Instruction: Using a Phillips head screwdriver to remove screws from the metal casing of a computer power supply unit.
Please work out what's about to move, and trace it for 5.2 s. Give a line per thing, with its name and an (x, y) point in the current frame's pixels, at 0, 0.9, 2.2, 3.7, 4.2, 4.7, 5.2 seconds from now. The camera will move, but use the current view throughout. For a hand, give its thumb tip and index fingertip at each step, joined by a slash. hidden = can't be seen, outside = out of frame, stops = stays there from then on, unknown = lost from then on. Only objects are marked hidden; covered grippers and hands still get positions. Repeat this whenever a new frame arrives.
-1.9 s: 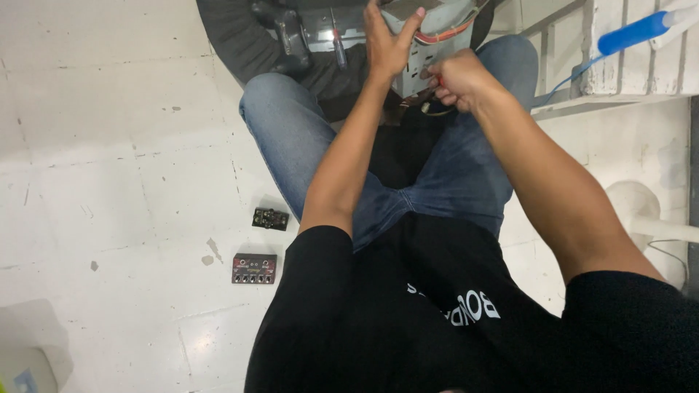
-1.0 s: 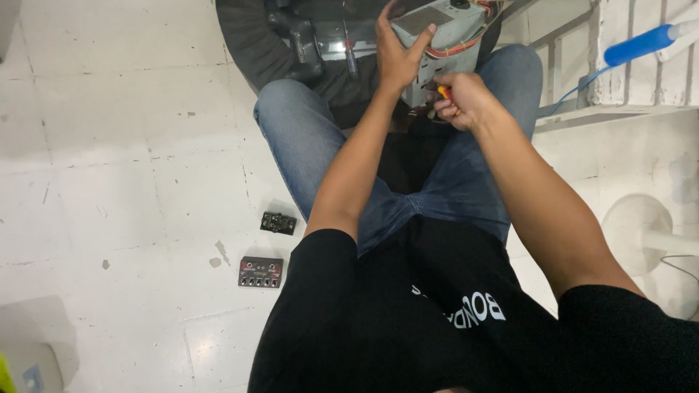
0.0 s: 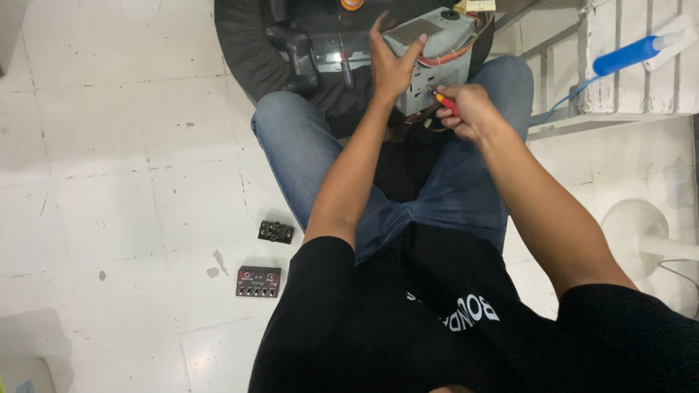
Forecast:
red and yellow screwdriver: (446, 102) (444, 94) hidden (429, 73) (430, 82) stops
left hand: (421, 41)/(386, 14) (415, 39)/(384, 15) (431, 53)/(408, 36) (374, 34)/(379, 32) (373, 39)/(385, 33) (374, 42)/(385, 36) (383, 44)/(386, 39)
right hand: (440, 93)/(436, 92) (432, 94)/(430, 86) (452, 35)/(447, 31) (425, 73)/(422, 79) (426, 81)/(423, 78) (426, 83)/(424, 80) (426, 88)/(424, 84)

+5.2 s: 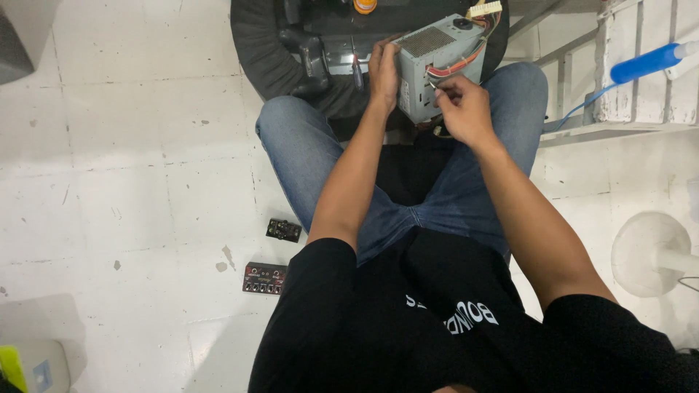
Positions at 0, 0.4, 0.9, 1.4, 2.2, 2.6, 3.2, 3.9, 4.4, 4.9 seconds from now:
red and yellow screwdriver: (441, 92) (441, 89) (441, 92) (440, 83) (445, 84) (448, 84) hidden hidden (449, 78) (460, 83)
left hand: (395, 46)/(399, 42) (405, 44)/(402, 30) (407, 44)/(406, 30) (405, 42)/(403, 29) (402, 36)/(398, 26) (404, 40)/(401, 26) (407, 35)/(403, 26) (409, 36)/(405, 27) (408, 34)/(404, 26) (403, 32)/(396, 25)
right hand: (437, 92)/(435, 88) (437, 89)/(434, 84) (439, 79)/(433, 86) (442, 71)/(442, 78) (432, 78)/(435, 78) (448, 78)/(448, 78) (446, 85)/(451, 70) (436, 81)/(445, 74) (447, 72)/(446, 69) (459, 83)/(459, 87)

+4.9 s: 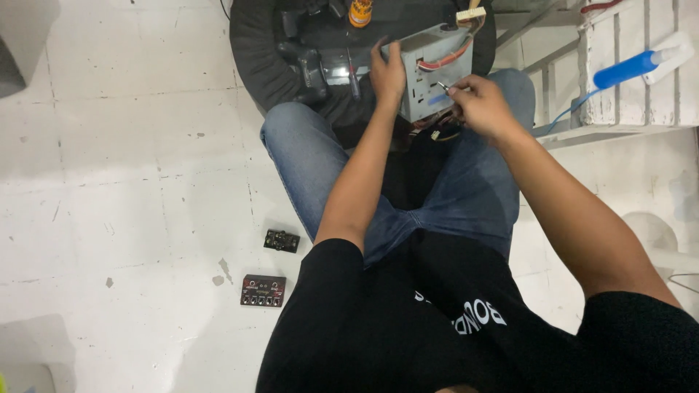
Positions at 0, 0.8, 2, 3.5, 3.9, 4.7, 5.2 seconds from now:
red and yellow screwdriver: (450, 91) (448, 84) (438, 77) (438, 66) (439, 68) (440, 71) (435, 55)
left hand: (394, 44)/(387, 37) (402, 45)/(387, 32) (416, 48)/(396, 37) (413, 44)/(392, 36) (415, 44)/(394, 37) (416, 45)/(396, 39) (409, 40)/(389, 38)
right hand: (449, 90)/(449, 94) (443, 84)/(440, 80) (439, 69)/(436, 80) (437, 62)/(434, 66) (438, 67)/(449, 75) (440, 73)/(438, 65) (434, 58)/(438, 55)

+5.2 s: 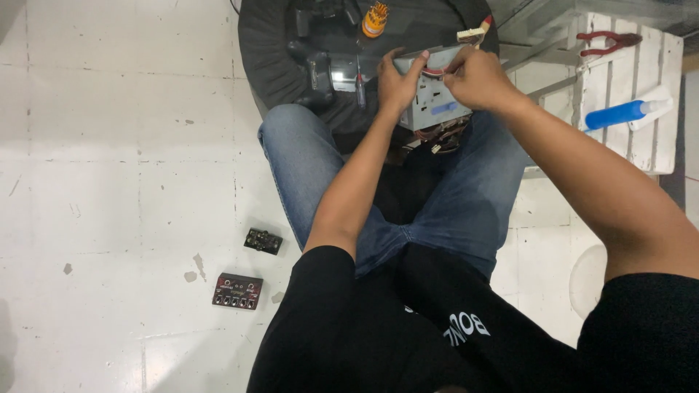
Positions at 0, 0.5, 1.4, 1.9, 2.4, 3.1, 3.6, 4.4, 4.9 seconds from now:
red and yellow screwdriver: (449, 74) (451, 91) (462, 96) (458, 83) (458, 83) (459, 81) (460, 84) stops
left hand: (424, 56)/(403, 50) (435, 65)/(411, 56) (419, 63)/(408, 55) (431, 75)/(407, 53) (432, 77)/(408, 54) (439, 81)/(422, 52) (441, 83)/(423, 54) (443, 86)/(438, 71) (438, 83)/(434, 69)
right hand: (447, 77)/(451, 75) (450, 79)/(451, 91) (457, 97)/(450, 83) (452, 80)/(449, 69) (453, 83)/(449, 71) (454, 75)/(468, 91) (446, 85)/(466, 78) (459, 78)/(455, 81) (447, 92)/(448, 80)

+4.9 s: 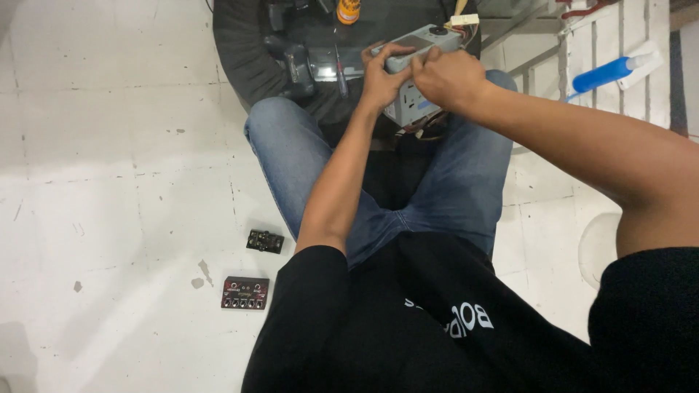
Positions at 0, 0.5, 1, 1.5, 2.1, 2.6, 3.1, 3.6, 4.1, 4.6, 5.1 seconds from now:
red and yellow screwdriver: (440, 68) (440, 68) (440, 66) (429, 69) (414, 72) (412, 73) (417, 80) (413, 80) (414, 78) stops
left hand: (419, 65)/(413, 51) (418, 67)/(413, 50) (420, 66)/(413, 51) (416, 66)/(410, 52) (386, 48)/(376, 29) (388, 50)/(375, 31) (386, 53)/(376, 29) (389, 52)/(388, 30) (389, 48)/(400, 42) (395, 50)/(403, 44) (393, 52)/(403, 38)
right hand: (427, 72)/(428, 60) (436, 57)/(433, 55) (436, 57)/(438, 56) (424, 72)/(422, 60) (411, 69)/(406, 66) (409, 68)/(404, 68) (410, 70)/(408, 69) (408, 66)/(408, 69) (403, 67)/(406, 66) (407, 70)/(395, 56) (408, 79)/(410, 76)

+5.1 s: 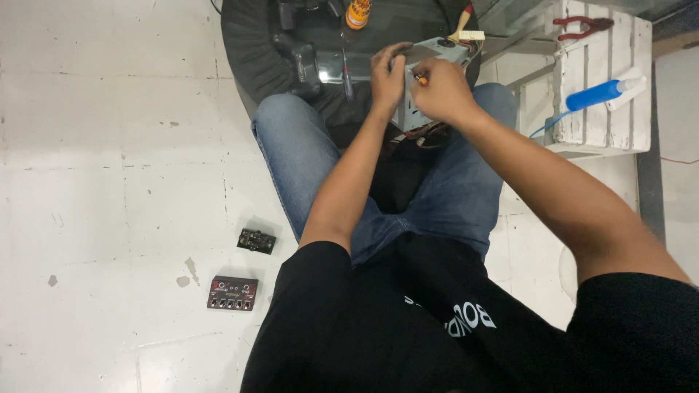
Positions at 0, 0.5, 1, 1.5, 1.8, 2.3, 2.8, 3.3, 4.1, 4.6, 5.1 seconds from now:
left hand: (399, 59)/(409, 46) (396, 59)/(391, 38) (404, 57)/(400, 35) (402, 54)/(398, 33) (398, 57)/(389, 34) (398, 55)/(386, 33) (396, 56)/(382, 33) (396, 56)/(380, 34) (396, 56)/(380, 35) (394, 55)/(382, 44) (399, 57)/(384, 44)

